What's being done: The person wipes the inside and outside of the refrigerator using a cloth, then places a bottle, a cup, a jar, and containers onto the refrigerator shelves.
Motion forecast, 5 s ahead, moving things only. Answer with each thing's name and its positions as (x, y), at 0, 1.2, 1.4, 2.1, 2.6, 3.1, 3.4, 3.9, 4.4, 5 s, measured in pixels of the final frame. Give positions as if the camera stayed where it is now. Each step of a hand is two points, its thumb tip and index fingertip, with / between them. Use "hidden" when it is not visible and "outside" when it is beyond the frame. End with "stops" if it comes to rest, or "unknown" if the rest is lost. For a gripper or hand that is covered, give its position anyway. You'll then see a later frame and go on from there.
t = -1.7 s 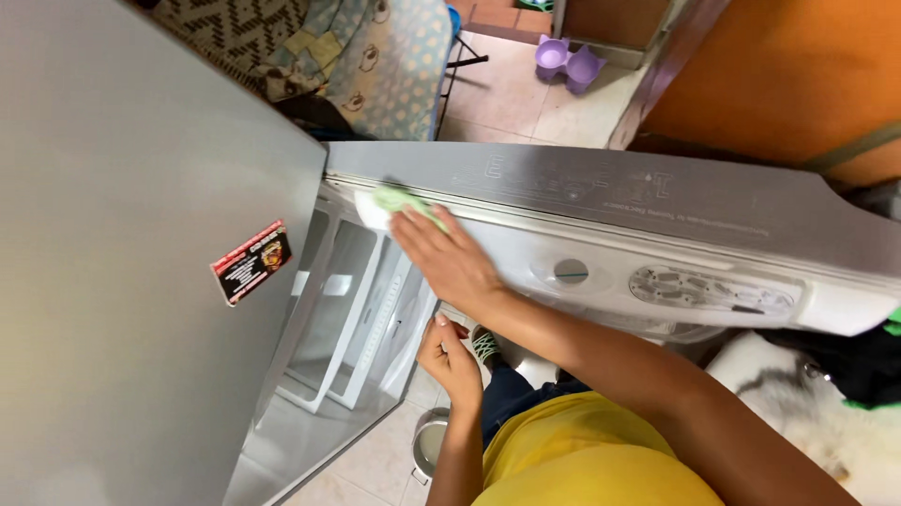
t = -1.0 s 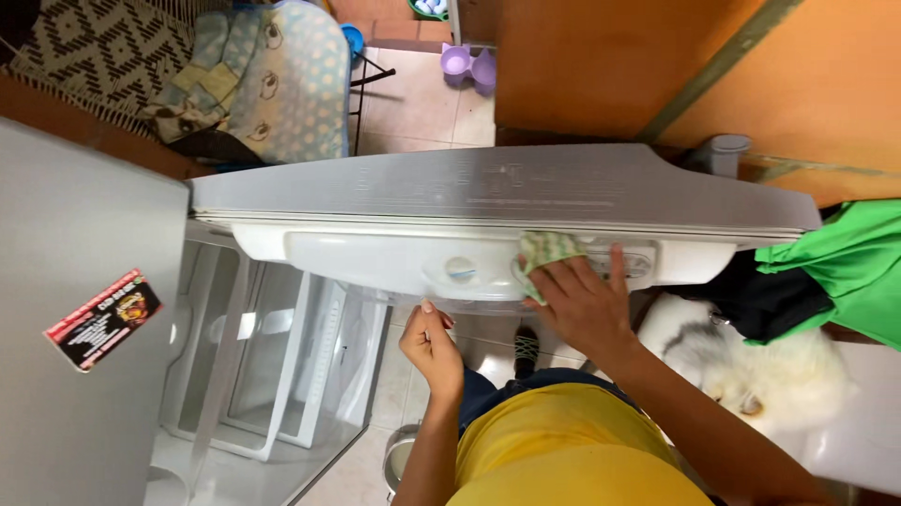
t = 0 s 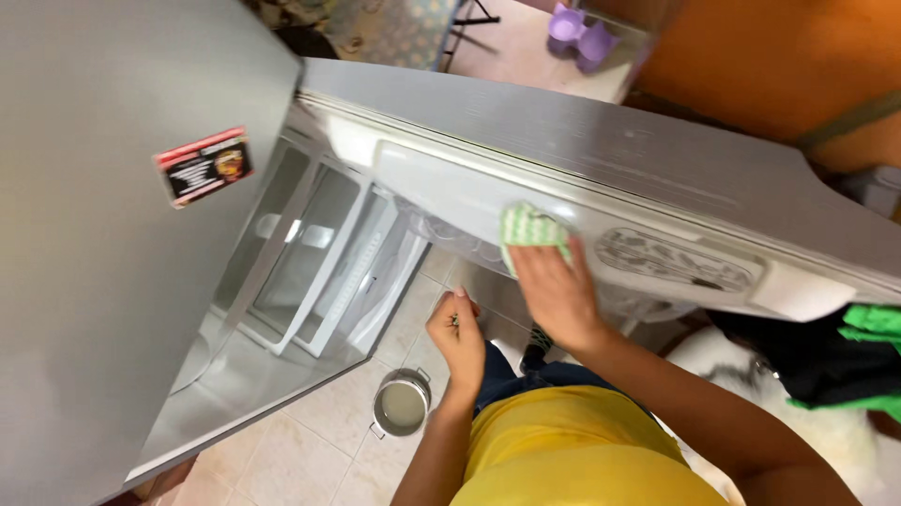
green and white striped cloth: (532, 232) (413, 272) (397, 278) (378, 411) outside outside outside outside outside outside
left hand: (457, 286)/(478, 318) (340, 396)/(373, 407) (362, 381)/(386, 394) (323, 486)/(330, 474) outside outside outside outside outside outside
right hand: (525, 262)/(508, 233) (355, 205)/(315, 200) (350, 276)/(333, 269) (313, 431)/(289, 433) outside outside outside outside outside outside

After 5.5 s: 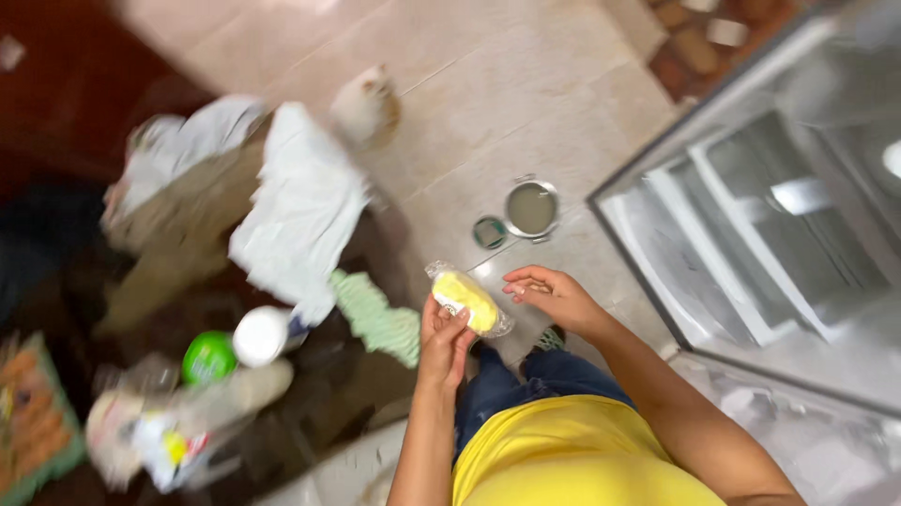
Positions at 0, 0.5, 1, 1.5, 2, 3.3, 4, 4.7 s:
wrapped yellow butter stick: (466, 302) (638, 291) (685, 233) (692, 254) (675, 255) hidden hidden hidden
clear plastic fridge drawer: hidden hidden hidden (898, 257) outside (885, 251) (853, 239) hidden
left hand: (467, 309)/(448, 285) (643, 293)/(637, 269) (697, 233)/(687, 218) (704, 257)/(694, 245) (686, 259)/(675, 244) outside/(900, 279) (810, 156)/(865, 180) (852, 116)/outside
right hand: (517, 290)/(506, 278) (730, 259)/(713, 253) (880, 265)/(884, 257) (897, 257)/(900, 253) outside outside outside outside

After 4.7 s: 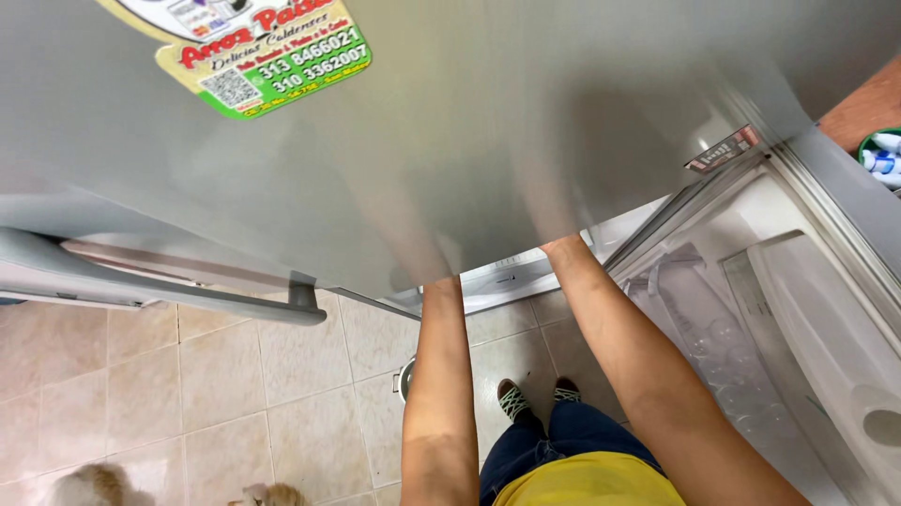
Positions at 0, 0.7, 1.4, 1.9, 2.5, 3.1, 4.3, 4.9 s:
clear plastic bottle with white cap: hidden hidden outside outside outside outside (430, 489) (492, 307)
plastic pitcher holding a milk bag: hidden hidden outside outside outside outside outside (433, 490)
left hand: (392, 257)/(371, 222) (413, 392)/(444, 354) outside outside outside outside outside outside
right hand: (595, 200)/(562, 195) (526, 286)/(506, 296) (479, 443)/(472, 452) outside outside outside (422, 448)/(440, 452) (525, 266)/(542, 284)

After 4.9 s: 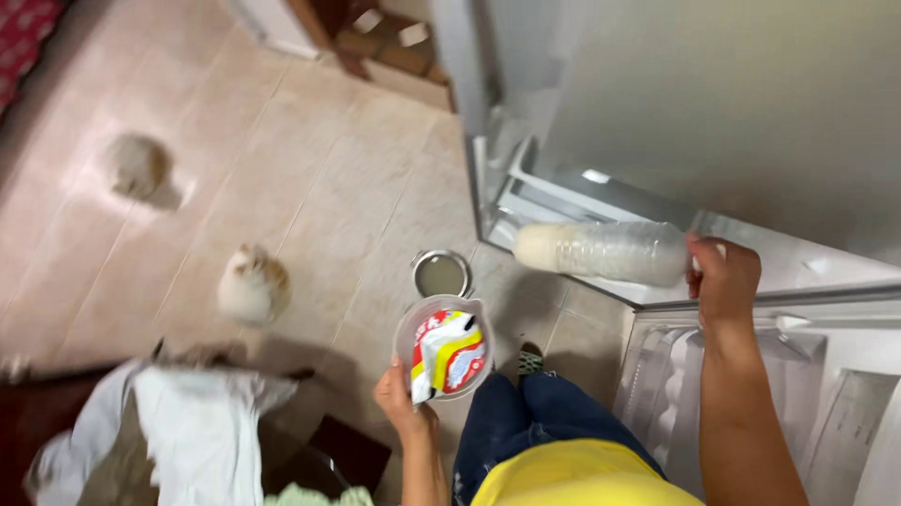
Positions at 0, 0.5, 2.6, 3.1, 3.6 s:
clear plastic bottle with white cap: (605, 252) (630, 248) (544, 125) (559, 91) (563, 91)
plastic pitcher holding a milk bag: (445, 350) (509, 278) hidden hidden (522, 270)
left hand: (397, 359)/(406, 392) (470, 272)/(473, 296) unknown
right hand: (689, 235)/(689, 264) (693, 251)/(685, 277) (518, 159)/(533, 174) (532, 119)/(552, 127) (562, 208)/(564, 206)

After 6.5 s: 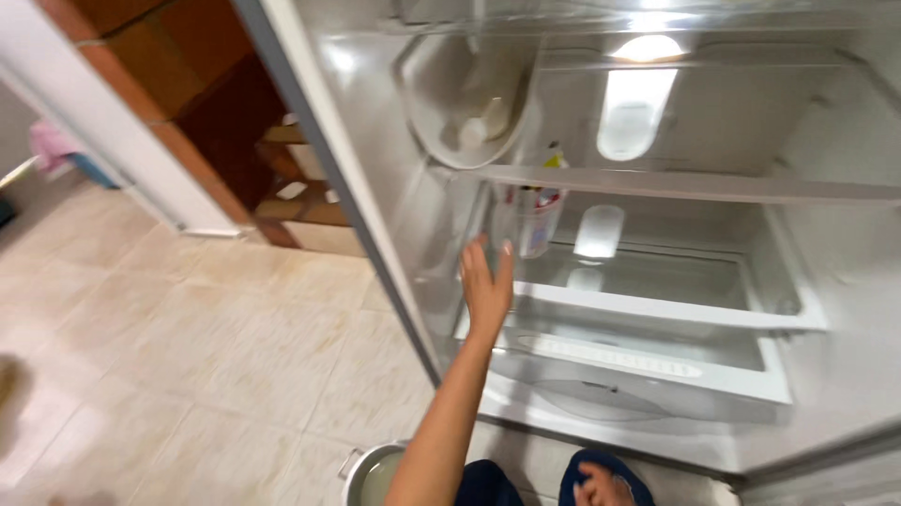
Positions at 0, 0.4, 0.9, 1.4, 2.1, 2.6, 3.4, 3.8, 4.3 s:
left hand: (504, 249)/(486, 237) (288, 449)/(358, 377) outside unknown
right hand: (572, 482)/(581, 458) (506, 388)/(435, 381) outside unknown

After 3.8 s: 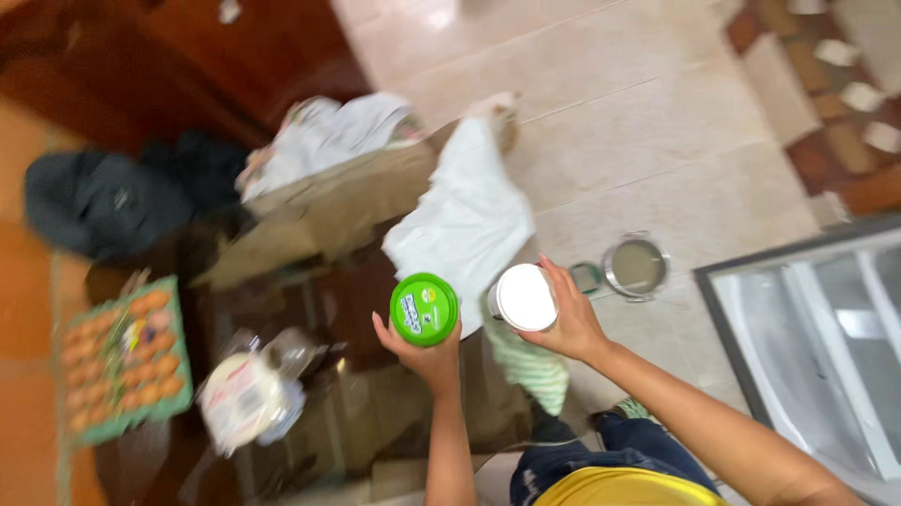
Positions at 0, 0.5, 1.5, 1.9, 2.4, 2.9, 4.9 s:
cream cheese tub with green lid: (424, 309) (693, 302) outside outside (861, 344) (841, 357) outside
blue-labeled jar with white lid: (525, 298) (808, 329) outside outside outside outside outside
left hand: (453, 317)/(373, 319) (718, 334)/(652, 268) outside outside (856, 365)/(875, 321) (840, 380)/(854, 339) outside
right hand: (517, 331)/(541, 254) (788, 360)/outside outside outside outside outside unknown

